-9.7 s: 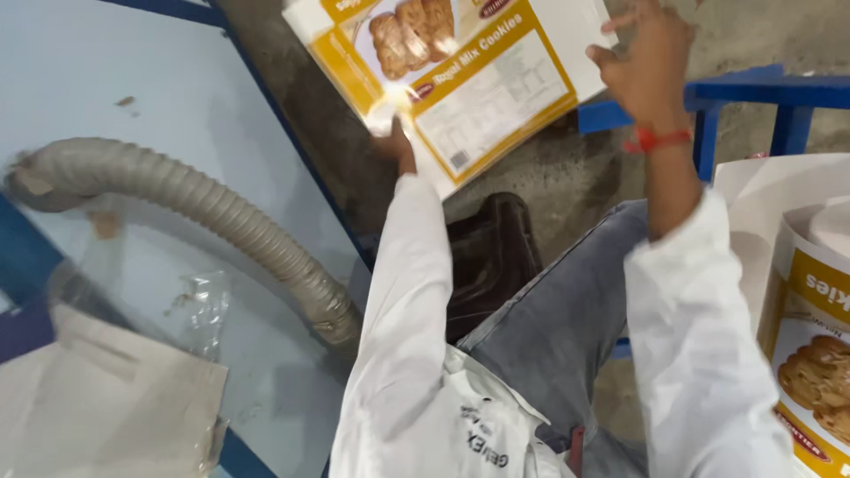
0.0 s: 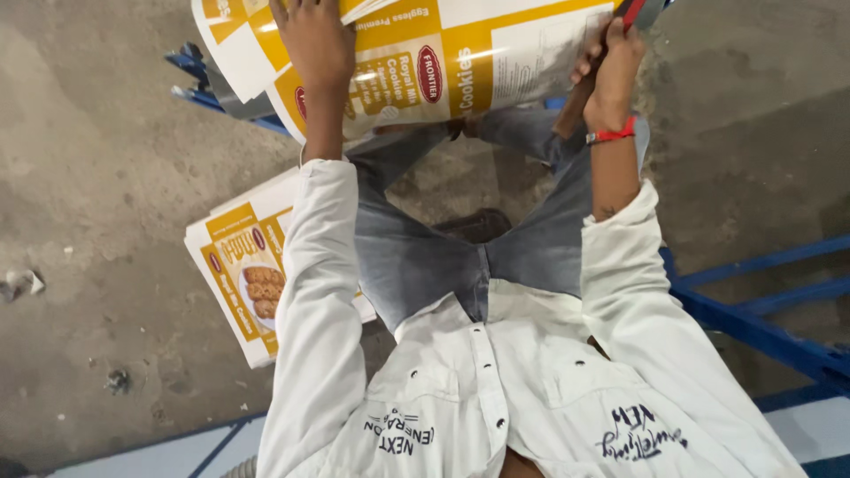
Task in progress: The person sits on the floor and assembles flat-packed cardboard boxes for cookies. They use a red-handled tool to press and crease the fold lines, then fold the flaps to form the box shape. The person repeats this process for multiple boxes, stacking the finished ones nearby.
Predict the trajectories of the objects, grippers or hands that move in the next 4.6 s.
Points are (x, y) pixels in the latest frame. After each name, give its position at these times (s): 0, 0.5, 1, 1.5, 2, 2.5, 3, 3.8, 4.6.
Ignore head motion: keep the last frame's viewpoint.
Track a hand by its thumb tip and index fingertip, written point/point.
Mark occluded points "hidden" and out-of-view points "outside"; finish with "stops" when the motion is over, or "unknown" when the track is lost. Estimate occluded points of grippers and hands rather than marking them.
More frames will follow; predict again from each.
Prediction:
second bundle of yellow and white cookie box sheets: (432, 60) (421, 52) (424, 48) (407, 41) (447, 36) (425, 23) (468, 68) (506, 63) (429, 138)
long red tool with wooden grip: (600, 60) (484, 151) (607, 48) (533, 125) (534, 221) (535, 290) stops
left hand: (346, 20)/outside (350, 75)/(334, 33) (338, 19)/outside (376, 90)/(335, 29) (363, 62)/(344, 26) (383, 136)/(369, 101) (424, 237)/(409, 200) (296, 124)/(329, 78) (281, 188)/(287, 185)
right hand: (623, 10)/(608, 28) (469, 119)/(465, 135) outside/(615, 11) (538, 83)/(525, 97) (542, 280)/(526, 272) (629, 42)/(620, 37) (634, 139)/(640, 115) (668, 126)/(652, 98) (583, 155)/(562, 144)

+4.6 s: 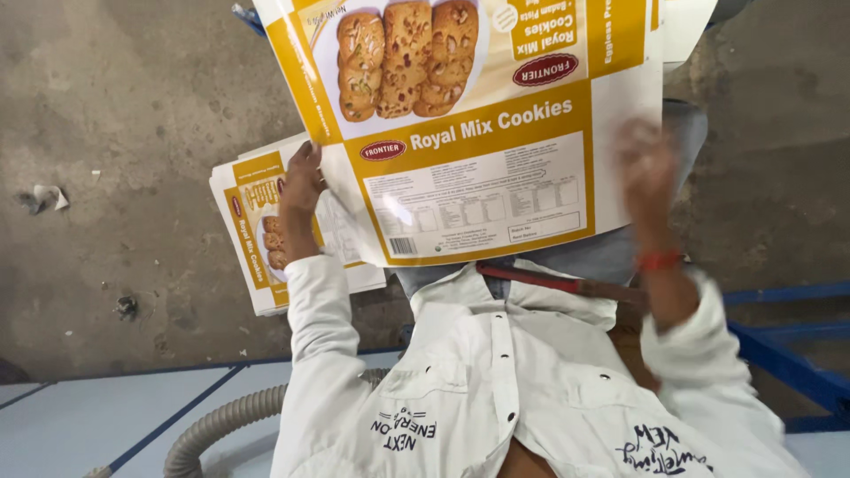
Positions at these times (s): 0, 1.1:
second bundle of yellow and white cookie box sheets: (471, 113) (529, 69)
left hand: (319, 139)/(323, 139) (453, 68)/(455, 43)

